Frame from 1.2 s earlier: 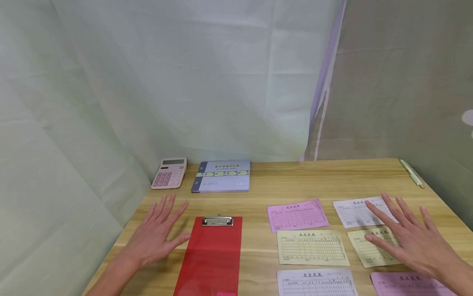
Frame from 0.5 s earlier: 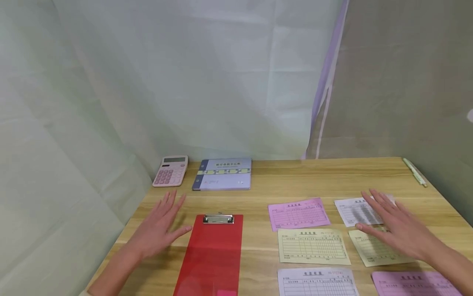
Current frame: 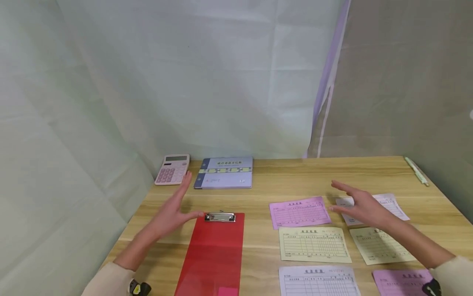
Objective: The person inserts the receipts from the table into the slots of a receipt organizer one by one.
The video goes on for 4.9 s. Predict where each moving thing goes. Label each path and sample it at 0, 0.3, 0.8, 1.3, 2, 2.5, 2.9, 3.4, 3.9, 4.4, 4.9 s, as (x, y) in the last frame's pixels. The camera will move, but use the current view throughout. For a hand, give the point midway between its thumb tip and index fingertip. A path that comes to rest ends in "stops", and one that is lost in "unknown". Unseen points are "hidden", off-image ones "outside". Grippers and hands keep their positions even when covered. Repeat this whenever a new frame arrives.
pink receipt: (299, 212) (299, 212) (299, 212) (299, 213) (298, 209) (290, 198) (275, 199) (247, 223) (230, 237) (224, 240) (218, 240)
red clipboard with metal clip: (213, 253) (213, 253) (213, 253) (213, 253) (213, 253) (213, 253) (213, 253) (213, 253) (213, 253) (211, 264) (210, 263)
left hand: (190, 194) (202, 194) (217, 210) (219, 216) stops
right hand: (325, 195) (312, 196) (309, 198) (307, 198) (307, 194) (302, 186) (287, 186) (258, 204) (242, 219) (233, 223) (228, 225)

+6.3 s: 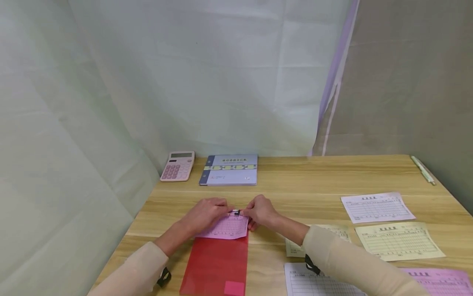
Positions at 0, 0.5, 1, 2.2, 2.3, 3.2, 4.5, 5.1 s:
yellow receipt: (297, 248) (297, 248) (297, 248) (297, 248) (297, 248) (297, 248) (319, 235) (318, 231)
red clipboard with metal clip: (217, 250) (218, 251) (219, 251) (219, 252) (219, 253) (221, 258) stops
right hand: (234, 217) (235, 218) (236, 216) (242, 213) (245, 210) (302, 206) (332, 223) (329, 220)

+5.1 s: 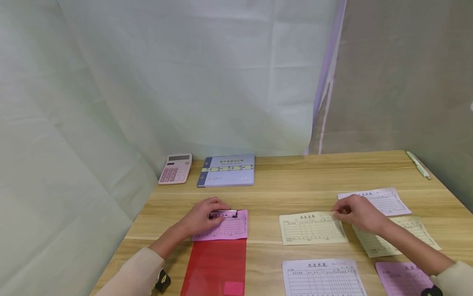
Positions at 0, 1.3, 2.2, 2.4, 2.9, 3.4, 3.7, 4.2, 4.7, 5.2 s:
yellow receipt: (313, 228) (269, 216) (232, 237) (225, 237) (221, 236) (220, 237) (219, 237) (217, 232) stops
red clipboard with metal clip: (216, 251) (216, 251) (216, 251) (216, 251) (210, 264) (209, 264) (208, 265) (207, 256) (208, 252) (208, 252)
right hand: (325, 217) (285, 202) (245, 219) (240, 218) (235, 218) stops

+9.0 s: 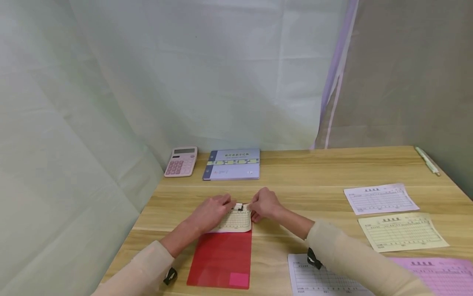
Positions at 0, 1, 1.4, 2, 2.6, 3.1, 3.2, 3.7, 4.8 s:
white receipt: (327, 278) (327, 278) (327, 278) (327, 278) (330, 275) (326, 259) (323, 249) (307, 227) (307, 226)
right hand: (240, 210) (257, 193) (292, 194) (332, 243) (337, 255) (335, 242) (332, 234) (314, 214) (319, 214)

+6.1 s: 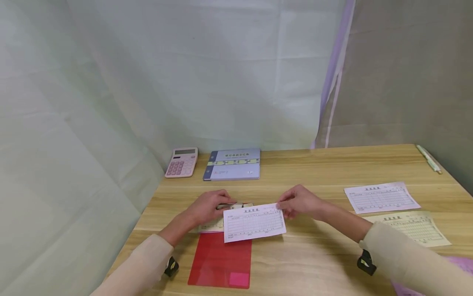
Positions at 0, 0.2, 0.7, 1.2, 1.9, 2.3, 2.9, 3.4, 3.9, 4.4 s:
white receipt: (254, 223) (243, 228) (234, 226) (228, 226) (227, 224) (228, 221) stops
right hand: (268, 208) (258, 213) (247, 212) (242, 212) (242, 212) (242, 211) stops

